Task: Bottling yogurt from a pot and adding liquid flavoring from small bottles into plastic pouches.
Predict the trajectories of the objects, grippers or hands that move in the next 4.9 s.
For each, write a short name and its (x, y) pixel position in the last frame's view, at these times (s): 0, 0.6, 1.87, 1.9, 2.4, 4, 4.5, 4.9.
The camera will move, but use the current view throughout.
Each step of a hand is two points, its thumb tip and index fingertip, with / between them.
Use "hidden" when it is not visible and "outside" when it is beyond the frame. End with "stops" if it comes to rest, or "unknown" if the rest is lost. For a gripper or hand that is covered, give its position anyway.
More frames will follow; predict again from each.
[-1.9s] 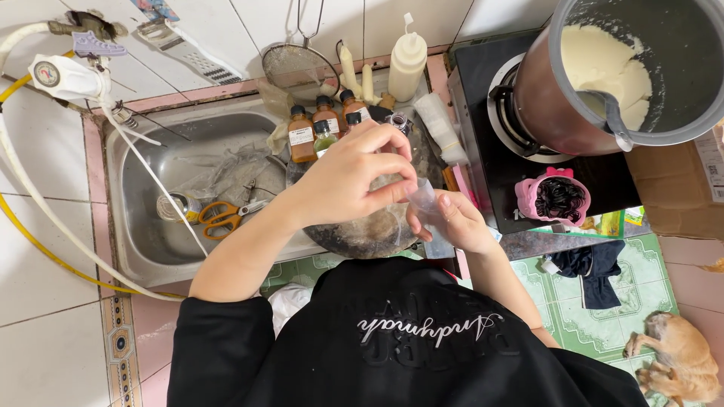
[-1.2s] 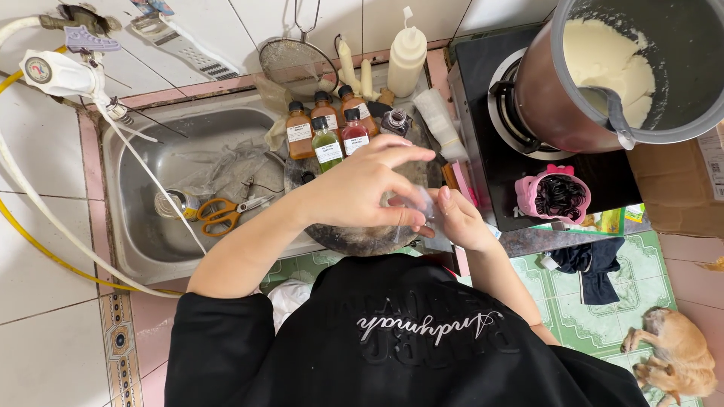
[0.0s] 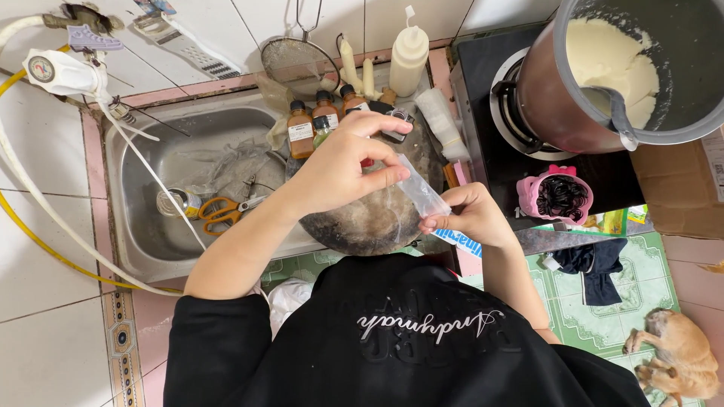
clear plastic pouch: (421, 190) (454, 184) (442, 174) (441, 174) (406, 178) (411, 176) stops
open bottle of dark purple flavoring: (395, 127) (395, 127) (384, 149) (382, 150) (338, 162) (343, 149) (348, 154) (352, 154)
left hand: (405, 180)/(401, 175) (396, 150)/(388, 121) (385, 169)/(402, 127) (380, 170)/(399, 128) (337, 180)/(352, 141) (336, 165)/(369, 132) stops
right hand: (430, 224)/(425, 220) (460, 186)/(429, 174) (427, 183)/(443, 152) (425, 184)/(440, 152) (393, 192)/(401, 157) (397, 192)/(407, 159) stops

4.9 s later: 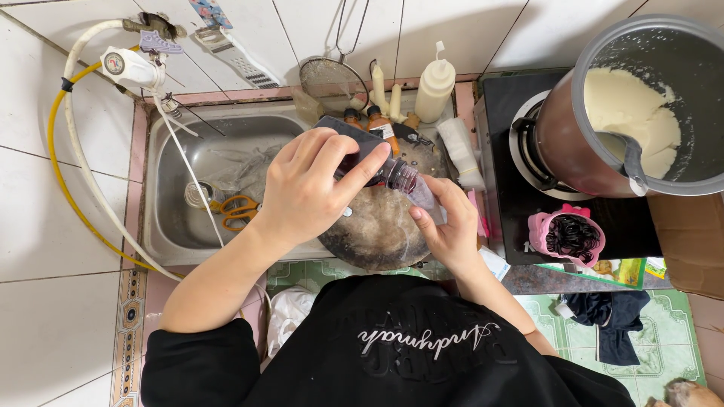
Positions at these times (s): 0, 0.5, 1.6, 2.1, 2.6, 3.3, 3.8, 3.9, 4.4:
clear plastic pouch: (424, 196) (426, 195) (543, 191) (538, 188) (544, 188) (484, 166) (473, 155) (456, 169) (464, 164)
open bottle of dark purple flavoring: (362, 154) (370, 164) (435, 135) (431, 144) (435, 150) stops
left hand: (354, 173)/(388, 145) (359, 181)/(388, 147) (427, 146)/(426, 122) (421, 157)/(426, 129) (421, 156)/(426, 115) (454, 215)/(461, 201) (460, 211)/(468, 202) (461, 207)/(471, 198) (463, 167)/(470, 160)
right hand: (407, 207)/(420, 179) (409, 208)/(420, 181) (556, 190)/(529, 165) (555, 178)/(522, 165) (561, 179)/(525, 162) (469, 225)/(478, 185) (459, 215)/(463, 207) (458, 216)/(461, 209) (445, 220)/(453, 198)

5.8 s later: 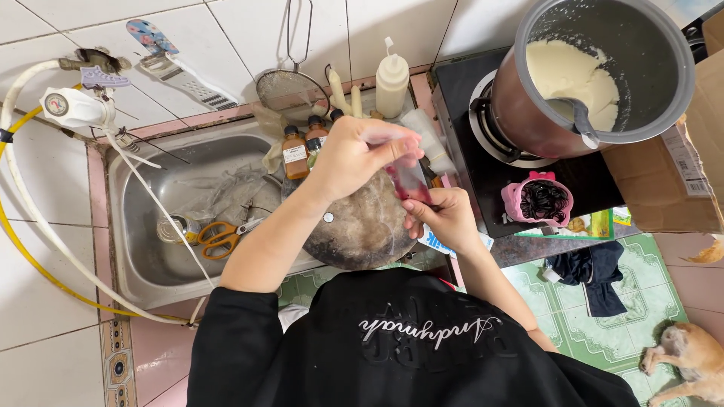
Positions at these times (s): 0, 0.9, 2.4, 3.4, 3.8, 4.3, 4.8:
clear plastic pouch: (407, 175) (409, 129) (400, 143) (399, 133) (383, 144) (389, 158) (405, 161)
left hand: (412, 144)/(418, 139) (422, 184)/(432, 156) (409, 141)/(415, 134) (401, 125)/(401, 130) (379, 112)/(380, 114) (396, 147)/(390, 146) (401, 152)/(401, 150)
right hand: (408, 204)/(401, 200) (409, 195)/(398, 199) (405, 193)/(389, 193) (396, 198)/(396, 150) (387, 211)/(385, 208) (398, 196)/(397, 148) (409, 178)/(402, 164)

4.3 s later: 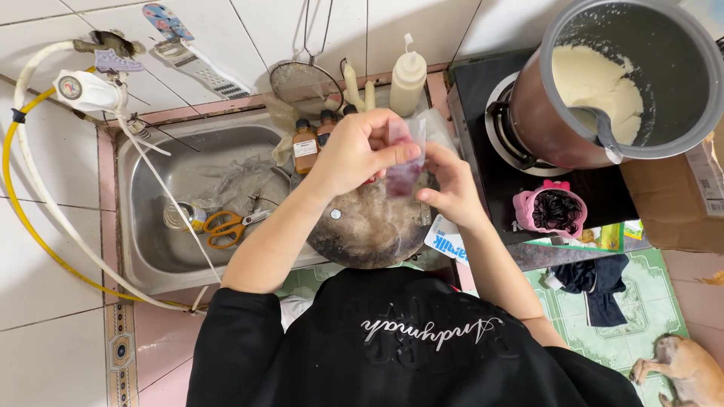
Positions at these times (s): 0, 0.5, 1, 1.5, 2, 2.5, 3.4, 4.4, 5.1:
clear plastic pouch: (404, 158) (420, 161) (433, 169) (435, 191) (433, 195) (460, 178) (467, 199) (460, 195) (452, 192)
open bottle of dark purple flavoring: (405, 129) (405, 129) (405, 129) (405, 129) (405, 129) (405, 129) (415, 137) (404, 169) (397, 162)
left hand: (412, 147)/(406, 145) (417, 152)/(416, 150) (419, 167)/(423, 146) (434, 177)/(438, 169) (435, 184)/(433, 175) (391, 151)/(388, 114) (413, 152)/(413, 124) (391, 190)/(412, 155) (381, 187)/(409, 154)
right hand: (410, 196)/(412, 147) (423, 179)/(416, 164) (431, 178)/(434, 171) (435, 180)/(438, 171) (428, 186)/(432, 171) (462, 170)/(462, 166) (463, 189)/(449, 183) (431, 208)/(456, 161) (423, 208)/(449, 161)

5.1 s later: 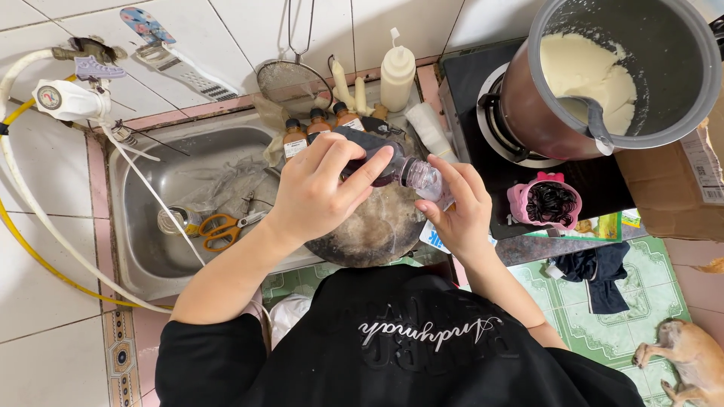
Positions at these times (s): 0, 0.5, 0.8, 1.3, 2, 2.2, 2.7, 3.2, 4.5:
clear plastic pouch: (438, 189) (435, 188) (435, 188) (434, 188) (469, 180) (488, 173) (480, 181) (447, 173) (423, 151)
open bottle of dark purple flavoring: (379, 159) (381, 161) (384, 163) hidden (396, 122) stops
left hand: (365, 185)/(391, 151) (364, 175)/(392, 149) (362, 174)/(392, 149) (364, 176)/(393, 147) (390, 138)/(384, 111) (389, 140)/(384, 119) (377, 140)/(380, 113) (450, 139)/(442, 137) (429, 123)/(442, 129)
right hand: (409, 206)/(434, 157) (407, 205)/(432, 157) (407, 204)/(431, 156) (406, 201)/(429, 155) (493, 161)/(458, 138) (529, 148)/(478, 128) (526, 143)/(459, 145) (482, 156)/(433, 156) (418, 187)/(405, 180)

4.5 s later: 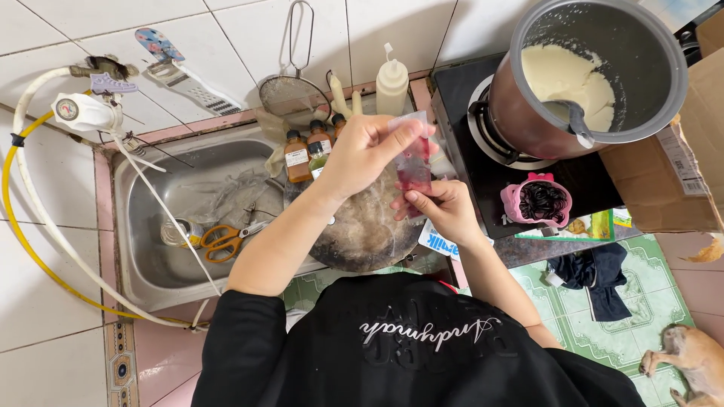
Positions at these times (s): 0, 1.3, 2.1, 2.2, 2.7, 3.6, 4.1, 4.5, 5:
clear plastic pouch: (413, 158) (411, 192) (419, 191) (421, 195) (418, 183) (415, 193) (408, 175) (412, 185) (416, 181)
left hand: (416, 130)/(430, 136) (413, 180)/(419, 153) (410, 190)/(420, 174) (407, 192)/(421, 177) (413, 178)/(406, 173) (409, 182)/(406, 172) (406, 154)/(394, 146) (408, 186)/(402, 178) (408, 172)/(412, 162)
right hand: (410, 194)/(398, 187) (434, 187)/(403, 193) (435, 198)/(406, 186) (434, 198)/(407, 185) (418, 190)/(406, 172) (435, 183)/(396, 193) (409, 199)/(385, 194) (418, 206)/(407, 151) (418, 185)/(408, 162)

